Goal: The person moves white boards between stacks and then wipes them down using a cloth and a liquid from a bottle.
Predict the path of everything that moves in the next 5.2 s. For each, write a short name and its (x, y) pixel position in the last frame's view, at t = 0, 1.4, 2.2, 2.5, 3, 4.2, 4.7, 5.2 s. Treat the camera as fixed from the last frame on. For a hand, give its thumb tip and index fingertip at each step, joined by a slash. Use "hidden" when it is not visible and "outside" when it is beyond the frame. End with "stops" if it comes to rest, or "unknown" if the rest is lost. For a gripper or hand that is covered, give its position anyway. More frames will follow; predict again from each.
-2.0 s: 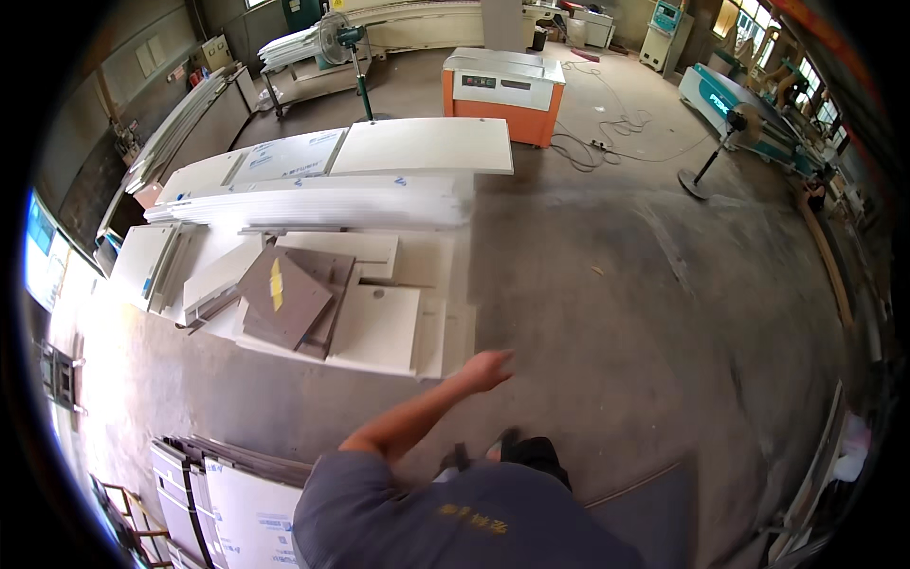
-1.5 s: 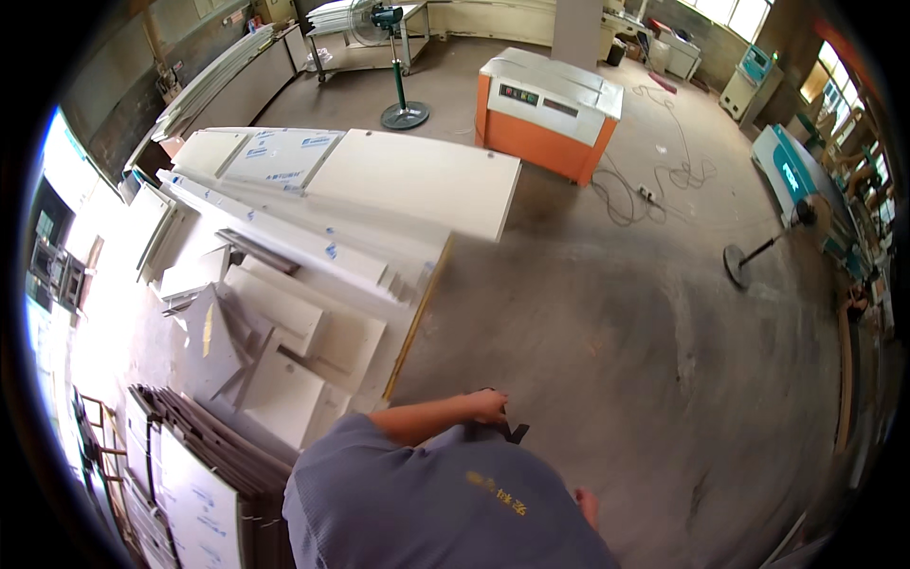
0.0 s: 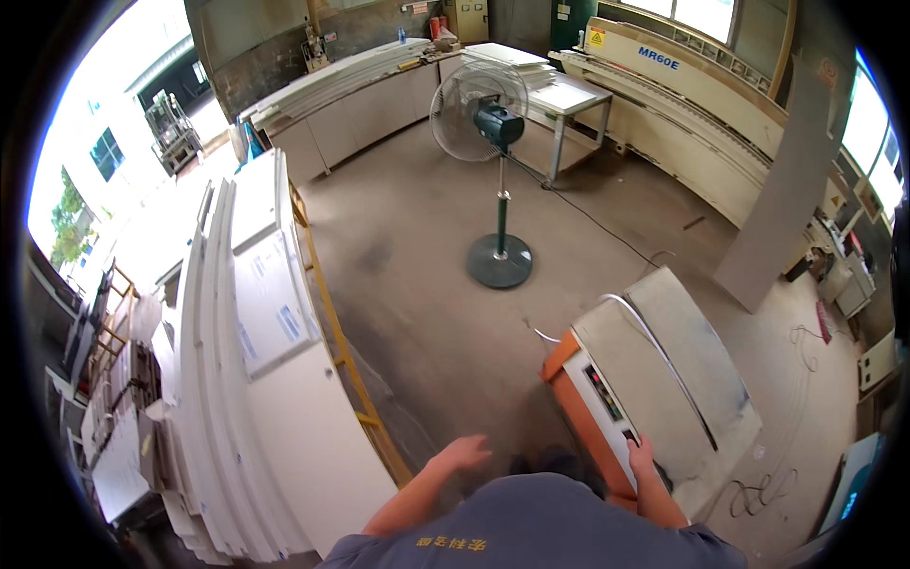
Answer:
white board with blue printed film: (505, 54) (505, 54) (505, 54) (505, 54) (507, 62) (503, 76) (506, 68) (508, 68)
left hand: (488, 457)/(485, 444) (362, 142)/(361, 142) (435, 74)/(437, 75) (471, 57)/(474, 59) (483, 53)/(482, 58) (457, 56)/(454, 60) (469, 57)/(465, 57) (458, 60)/(454, 62)
right hand: (631, 450)/(642, 444) (413, 167)/(421, 172) (504, 83)/(507, 86) (543, 77)/(545, 83) (548, 77)/(547, 83) (534, 71)/(538, 79) (531, 71)/(540, 71) (479, 51)/(480, 49)

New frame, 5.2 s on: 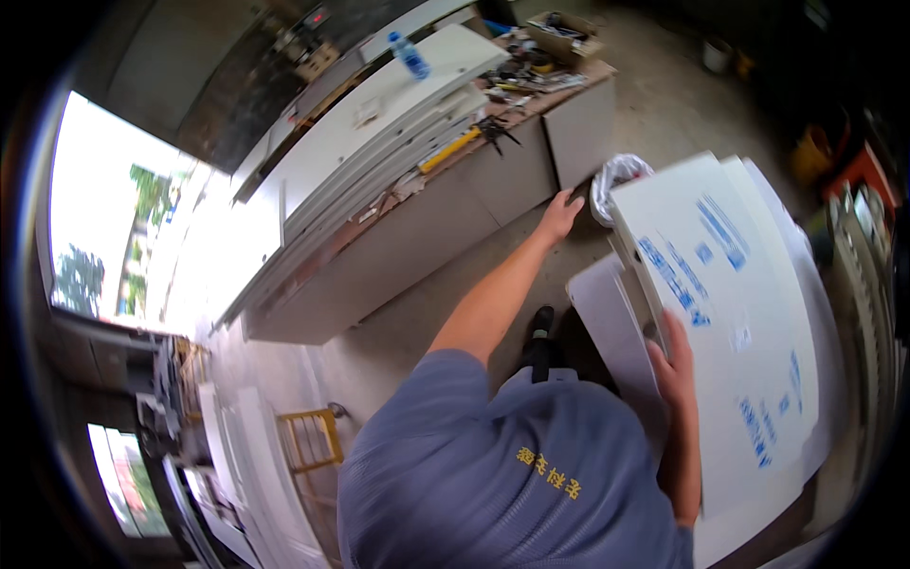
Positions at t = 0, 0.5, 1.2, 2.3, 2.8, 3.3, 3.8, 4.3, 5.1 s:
beige wiping cloth: (370, 111) (370, 111) (364, 45) (402, 33) (405, 29) (392, 33) (634, 146) (649, 159) (646, 149)
plastic bottle with blue cap and label: (409, 55) (409, 55) (409, 55) (422, 65) (420, 62) (409, 66) (393, 70) stops
left hand: (579, 204)/(566, 191) (398, 123)/(392, 117) (361, 52)/(360, 46) (414, 36)/(413, 37) (407, 34)/(407, 35) (400, 33)/(395, 29) (630, 186)/(647, 160) (604, 200)/(612, 197) (603, 203)/(610, 203)
right hand: (654, 347)/(668, 316) (580, 184)/(567, 164) (556, 153)/(553, 144) (517, 108)/(504, 87) (488, 149)/(476, 121) (572, 167)/(600, 140) (613, 218)/(624, 207) (641, 173)/(666, 154) (639, 166)/(661, 141)

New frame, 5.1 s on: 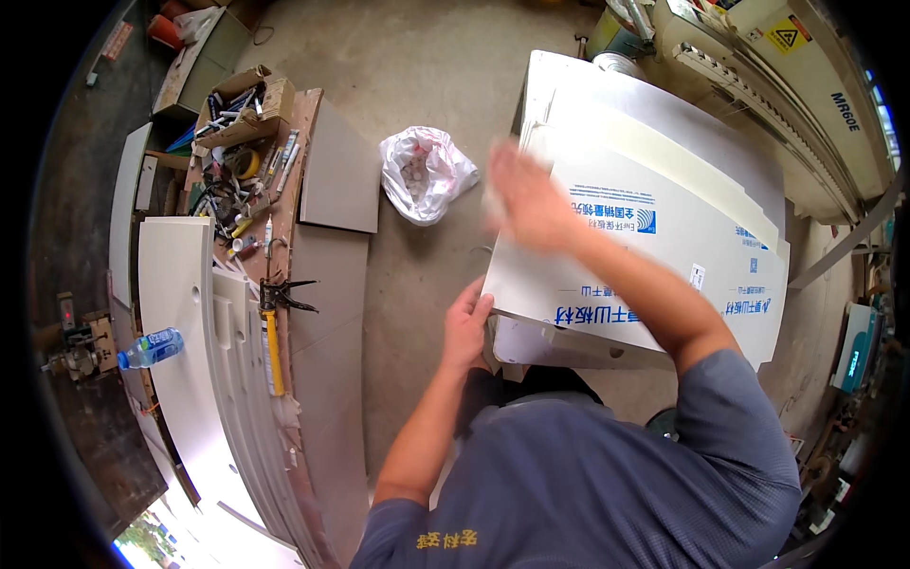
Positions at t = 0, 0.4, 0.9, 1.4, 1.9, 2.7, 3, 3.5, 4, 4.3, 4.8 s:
beige wiping cloth: (498, 199) (511, 167) (485, 300) (556, 313) (679, 328) (752, 350) (780, 271) (780, 259) (514, 209) (661, 336) hidden
left hand: (491, 296)/(493, 279) (444, 281)/(482, 273) (426, 271)/(476, 269) (444, 249)/(452, 239) (548, 179)/(532, 139) (525, 181)/(525, 142) (538, 190)/(538, 149) (554, 188)/(535, 146) (454, 200)/(435, 168) (486, 235)/(471, 220) (462, 223)/(439, 221)
right hand: (496, 218)/(497, 157) (499, 189)/(518, 134) (474, 350)/(484, 288) (551, 342)/(586, 296) (659, 345)/(690, 317) (743, 349)/(767, 345) (764, 273)/(785, 269) (767, 251)/(784, 252) (477, 255)/(499, 195) (651, 365)/(666, 317) (758, 324)/(744, 334)

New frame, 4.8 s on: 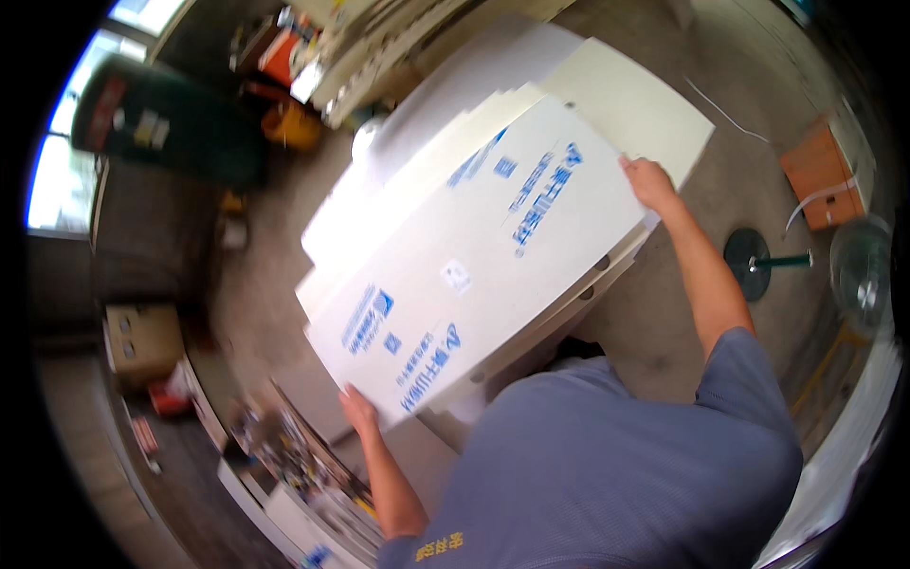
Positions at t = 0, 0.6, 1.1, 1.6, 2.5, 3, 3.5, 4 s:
white board with blue printed film: (469, 263) (579, 328) (714, 435) (733, 494) (775, 497) (818, 459) (825, 443) (821, 457)
left hand: (345, 377)/(346, 381) (350, 358)/(346, 333) (714, 308)/(703, 297) (813, 385)/(802, 398) (809, 451)/(805, 452) (839, 413)/(835, 414) (844, 404)/(838, 405) (839, 414)/(829, 414)
right hand: (632, 160)/(642, 178) (744, 345)/(723, 350) (696, 513)/(684, 502) (645, 562)/(644, 551) (717, 558)/(713, 552) (776, 521)/(774, 513) (788, 504)/(785, 496) (780, 509)/(780, 499)

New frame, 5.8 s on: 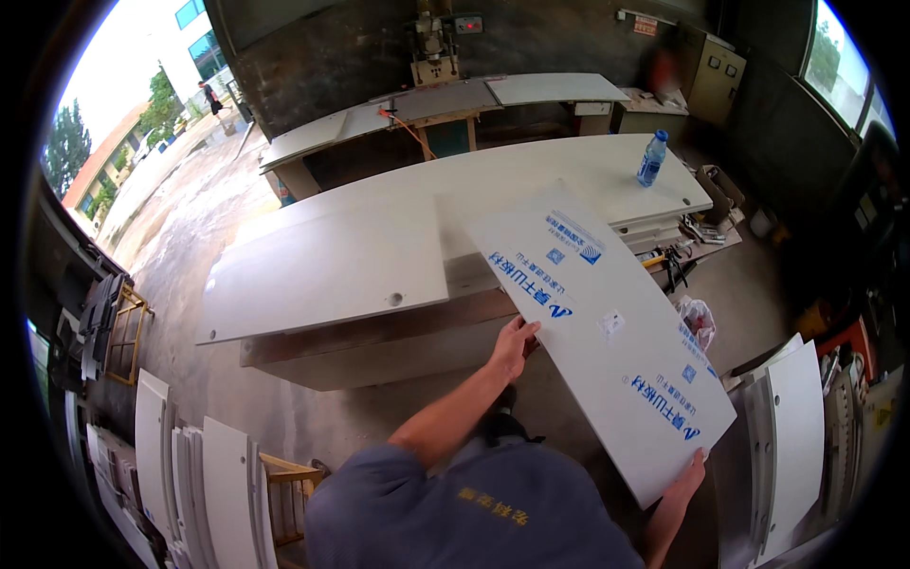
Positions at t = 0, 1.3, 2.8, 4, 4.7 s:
white board with blue printed film: (611, 327) (552, 195) stops
beige wiping cloth: hidden (650, 352) (795, 361) (829, 344) (781, 272)
plastic bottle with blue cap and label: (653, 158) (653, 158) (649, 150) (820, 349) (769, 271)
left hand: (537, 326)/(539, 319) (322, 291)/(313, 305) (646, 159)/(629, 150) (802, 361)/(815, 343) (755, 291)/(756, 266)
right hand: (702, 447)/(691, 435) (658, 355)/(652, 344) (797, 369)/(794, 362) (826, 352)/(833, 343) (787, 275)/(780, 269)

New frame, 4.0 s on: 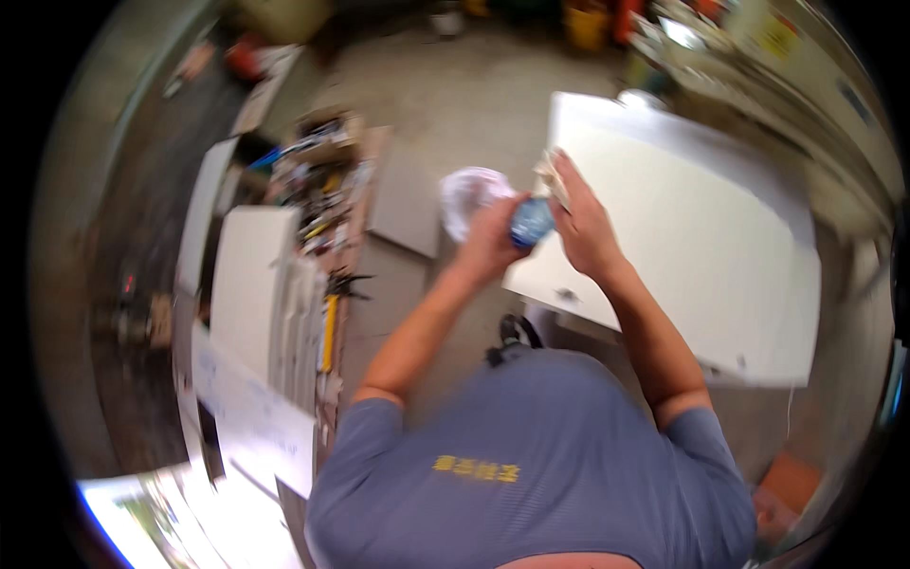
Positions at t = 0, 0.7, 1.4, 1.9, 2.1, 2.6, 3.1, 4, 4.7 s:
beige wiping cloth: (550, 178) (387, 192) (526, 189) (525, 260) (532, 224) (527, 245) (559, 127) (781, 263) (646, 331)
plastic bottle with blue cap and label: (530, 223) (366, 232) (230, 291) (234, 282) stops
plain white board with hinge holes: (682, 256) (682, 256) (682, 256) (682, 256) (682, 256) (682, 256) (657, 246) (675, 247) (637, 263)
left hand: (534, 241)/(530, 195) (395, 246)/(365, 223) (238, 281)/(223, 295) (458, 266)/(475, 269) (482, 261)/(516, 271) (493, 268)/(518, 274) (518, 283)/(517, 278) (498, 271)/(497, 275) (508, 275)/(510, 276)
right hand: (555, 199)/(560, 161) (392, 191)/(386, 183) (547, 175)/(522, 172) (542, 272)/(524, 234) (538, 251)/(536, 206) (533, 274)/(523, 226) (545, 139)/(573, 111) (772, 266)/(793, 267) (621, 351)/(662, 321)

